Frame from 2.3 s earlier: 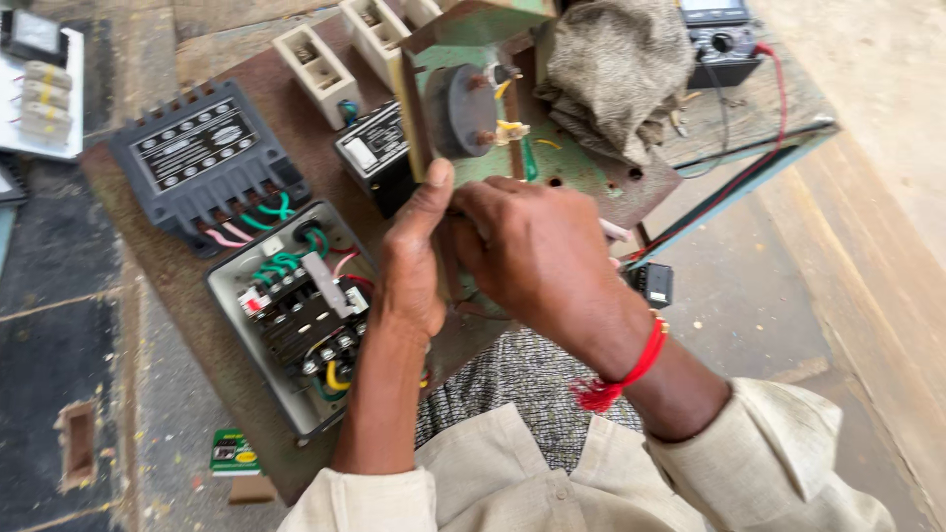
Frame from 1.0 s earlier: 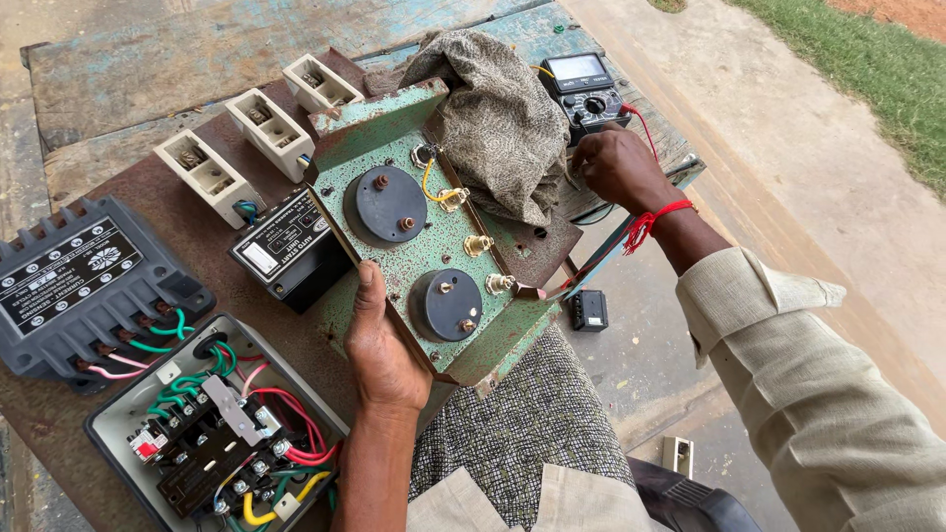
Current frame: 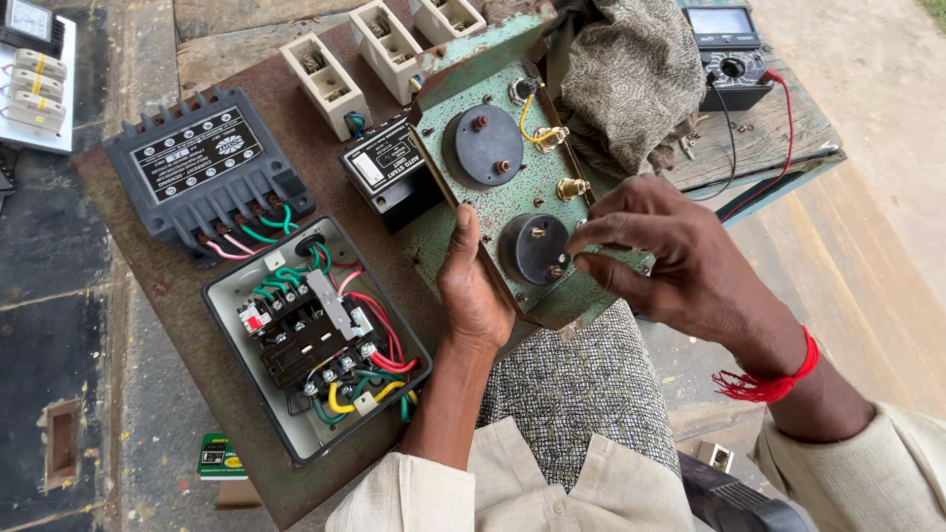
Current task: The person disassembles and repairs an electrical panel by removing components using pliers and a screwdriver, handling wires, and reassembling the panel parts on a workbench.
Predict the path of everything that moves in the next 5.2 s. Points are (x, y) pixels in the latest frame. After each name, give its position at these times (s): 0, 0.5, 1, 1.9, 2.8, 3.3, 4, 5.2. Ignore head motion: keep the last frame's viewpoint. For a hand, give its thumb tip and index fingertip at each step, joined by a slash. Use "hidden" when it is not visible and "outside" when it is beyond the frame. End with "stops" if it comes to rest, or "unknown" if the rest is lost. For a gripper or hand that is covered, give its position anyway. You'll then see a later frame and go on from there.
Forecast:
green metal panel with two round black meters: (514, 185) (516, 190) (349, 176) (374, 182) (382, 186) (382, 187) (384, 187) (395, 189)
green-handled screwdriver with yellow shaft: (533, 160) (533, 160) (533, 160) (674, 162) (605, 190) (630, 164) (643, 163) (694, 200)
left hand: (459, 213)/(504, 186) (443, 208)/(491, 185) (392, 211)/(372, 184) (396, 234)/(377, 189) (392, 228)/(387, 197) (393, 232)/(383, 195) (391, 231)/(389, 198) (408, 250)/(376, 200)
right hand: (587, 270)/(576, 248) (577, 253)/(574, 233) (586, 215)/(586, 203) (827, 123)/(776, 134) (571, 171)/(577, 152) (602, 136)/(613, 123) (616, 135)/(624, 124) (646, 157)/(649, 156)

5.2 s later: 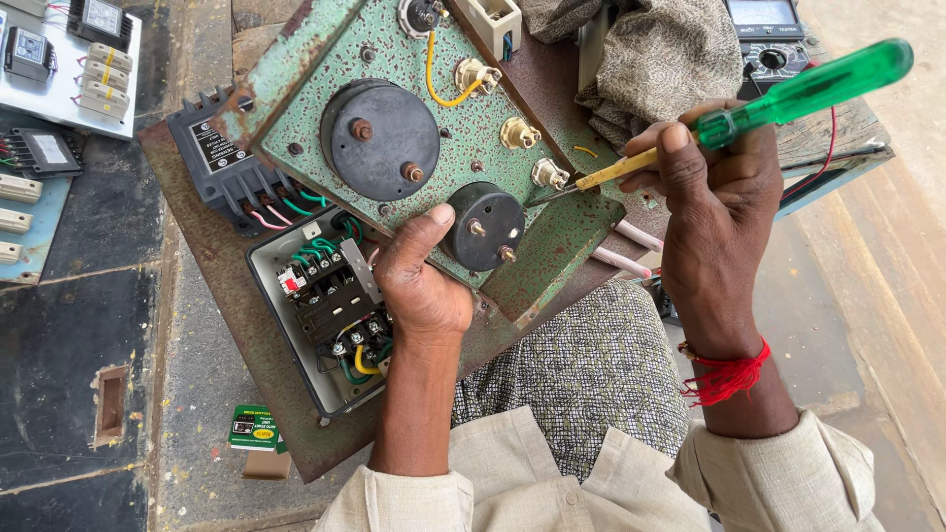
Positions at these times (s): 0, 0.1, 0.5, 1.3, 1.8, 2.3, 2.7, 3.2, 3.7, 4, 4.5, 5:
green metal panel with two round black meters: (429, 160) (432, 159) (433, 161) (431, 164) (429, 162) (429, 163) (429, 163) (441, 165) (451, 170) (460, 169) (470, 168) (476, 167)
green-handled screwdriver with yellow shaft: (709, 133) (711, 142) (723, 150) (723, 157) (722, 146) (726, 144) (731, 136) (729, 149) (738, 143) (712, 158) (723, 159) (735, 156)
left hand: (439, 218)/(410, 171) (442, 220)/(410, 172) (439, 222)/(411, 169) (435, 225)/(413, 174) (433, 225)/(411, 173) (432, 226)/(410, 174) (430, 228)/(409, 174) (440, 230)/(401, 173) (452, 228)/(428, 178) (457, 227)/(427, 182) (464, 229)/(427, 183) (471, 234)/(433, 186)
right hand: (678, 128)/(682, 129) (681, 139)/(686, 135) (698, 141)/(698, 141) (700, 150)/(696, 146) (693, 144)/(698, 143) (703, 139)/(703, 136) (705, 130)/(702, 133) (708, 142)/(705, 132) (722, 129)/(709, 132) (704, 141)/(692, 135) (717, 142)/(698, 149) (725, 143)/(710, 145)

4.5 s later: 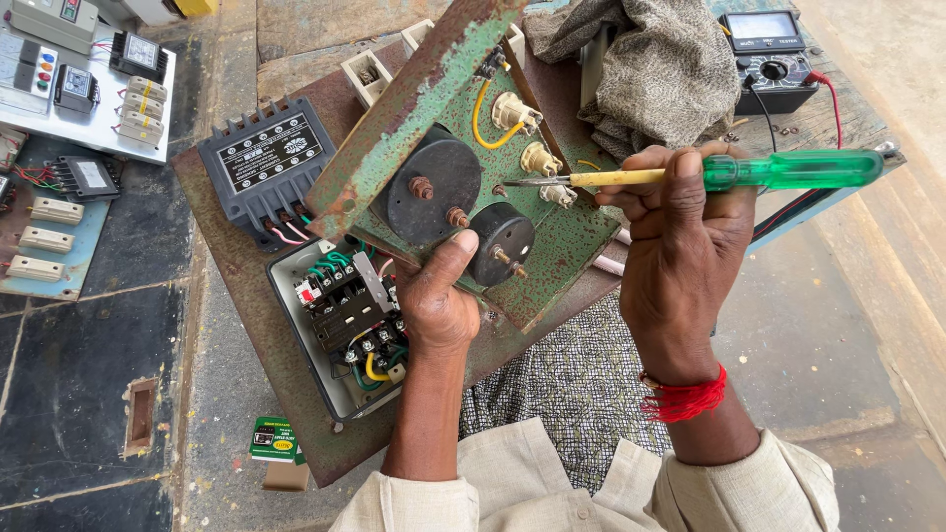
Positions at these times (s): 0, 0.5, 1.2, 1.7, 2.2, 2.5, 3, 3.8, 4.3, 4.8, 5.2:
green metal panel with two round black meters: (470, 186) (476, 185) (473, 177) (474, 165) (473, 160) (456, 175) (518, 165) (530, 164) (536, 169) (545, 171) (547, 178)
green-handled screwdriver with yellow shaft: (705, 173) (716, 170) (572, 220) (557, 214) (548, 212) (557, 218) (744, 145) (628, 250) (785, 145) (732, 143) (743, 136)
left hand: (466, 244)/(430, 201) (472, 248)/(436, 204) (473, 244)/(445, 195) (481, 250)/(445, 193) (476, 247)/(460, 190) (464, 240)/(426, 184) (506, 210)/(502, 182) (516, 186)/(514, 172) (508, 189)/(517, 171) (511, 192)/(520, 174) (516, 198)/(517, 183)
right hand: (698, 158)/(682, 164) (705, 158)/(692, 160) (523, 222)/(533, 224) (506, 200)/(521, 192) (506, 196)/(522, 196) (520, 217)/(525, 181) (718, 150)/(731, 163) (604, 262)/(594, 246) (878, 95)/(803, 120) (783, 96)/(729, 114) (794, 79)/(735, 100)

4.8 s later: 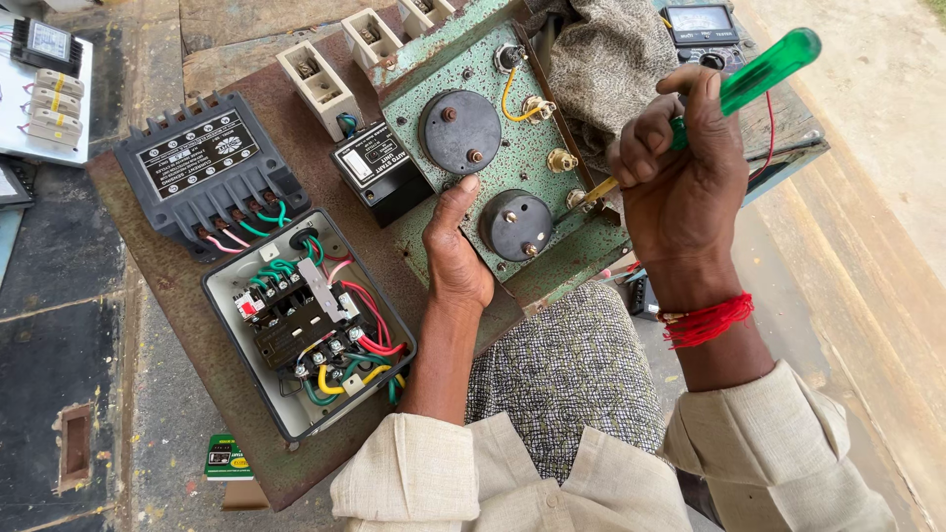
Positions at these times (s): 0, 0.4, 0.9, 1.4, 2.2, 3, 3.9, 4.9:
green metal panel with two round black meters: (498, 166) (502, 172) (502, 173) (507, 173) (515, 170) (493, 149) (531, 139) (534, 151)
green-handled screwdriver with yellow shaft: (677, 133) (687, 125) (699, 126) (724, 143) (769, 141) (638, 244) (618, 240) (720, 136)
left hand: (465, 188)/(474, 169) (470, 194)/(472, 178) (481, 206)/(472, 180) (485, 209)/(475, 174) (495, 207)/(470, 159) (479, 187)/(448, 138) (511, 200)/(469, 131) (510, 169)/(513, 152)
right hand: (722, 84)/(673, 103) (733, 67)/(678, 89) (752, 71)/(675, 95) (788, 89)/(700, 113) (857, 85)/(753, 106) (587, 235)/(596, 202) (581, 243)/(589, 190) (691, 134)/(698, 140)

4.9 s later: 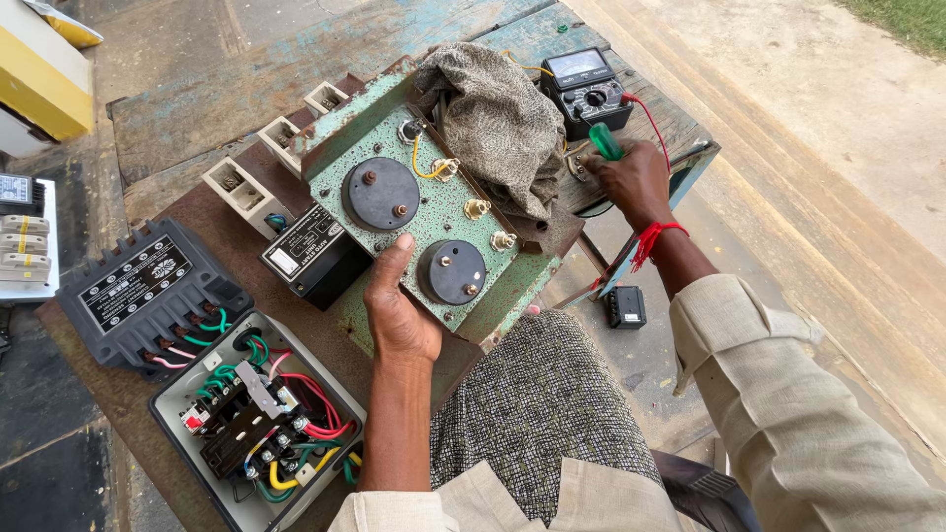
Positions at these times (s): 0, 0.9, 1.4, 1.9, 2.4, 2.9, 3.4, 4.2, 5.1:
green metal panel with two round black meters: (426, 219) (449, 199) (436, 186) (444, 207) (467, 211) (480, 205) (480, 198) (480, 214) (483, 214)
green-handled screwdriver with yellow shaft: (613, 154) (545, 206) (526, 225) (462, 304) (448, 311) stops
left hand: (403, 243)/(411, 222) (396, 239)/(429, 209) (382, 268)/(401, 226) (369, 256)/(383, 205) (380, 255)/(415, 210) (394, 232)/(432, 182) (376, 223)/(433, 184) (374, 223)/(426, 191) (372, 231)/(420, 199)
right hand: (586, 158)/(596, 161) (521, 217)/(510, 216) (492, 229)/(498, 245) (429, 323)/(399, 283) (441, 318)/(386, 279) (404, 285)/(408, 249) (397, 278)/(409, 255) (407, 277)/(414, 255) (409, 290)/(406, 260)

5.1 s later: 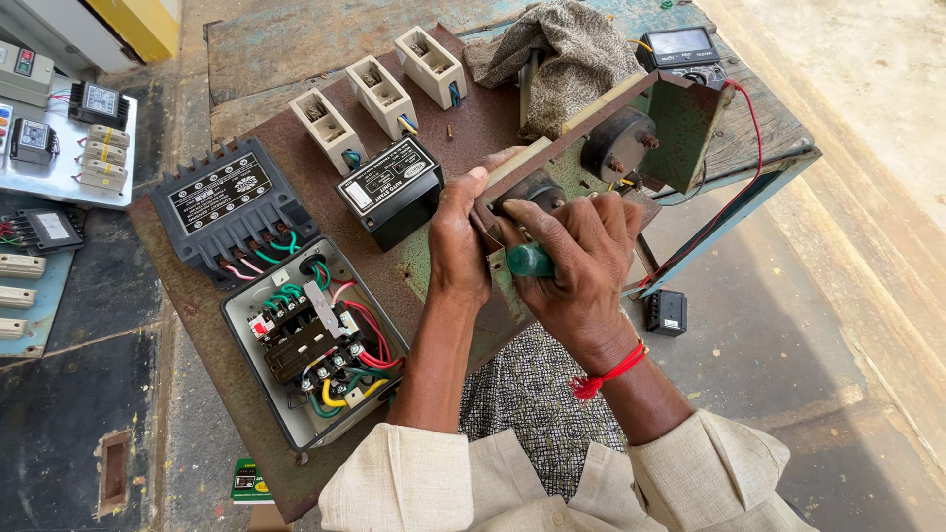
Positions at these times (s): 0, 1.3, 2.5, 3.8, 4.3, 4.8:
green metal panel with two round black meters: (584, 177) (534, 174) (548, 188) (554, 188) (546, 181) (546, 179)
green-handled screwdriver with yellow shaft: (544, 260) (639, 168) (610, 169) (635, 160) stops
left hand: (473, 174)/(523, 153) (444, 180)/(474, 162) (456, 173)/(479, 171) (466, 173)/(496, 167) (463, 171)/(491, 163) (459, 168)/(487, 157)
right hand: (500, 236)/(511, 203) (596, 126)/(594, 147) (619, 134)/(607, 138) (655, 119)/(638, 121) (647, 119)/(632, 118) (659, 114)/(645, 125)

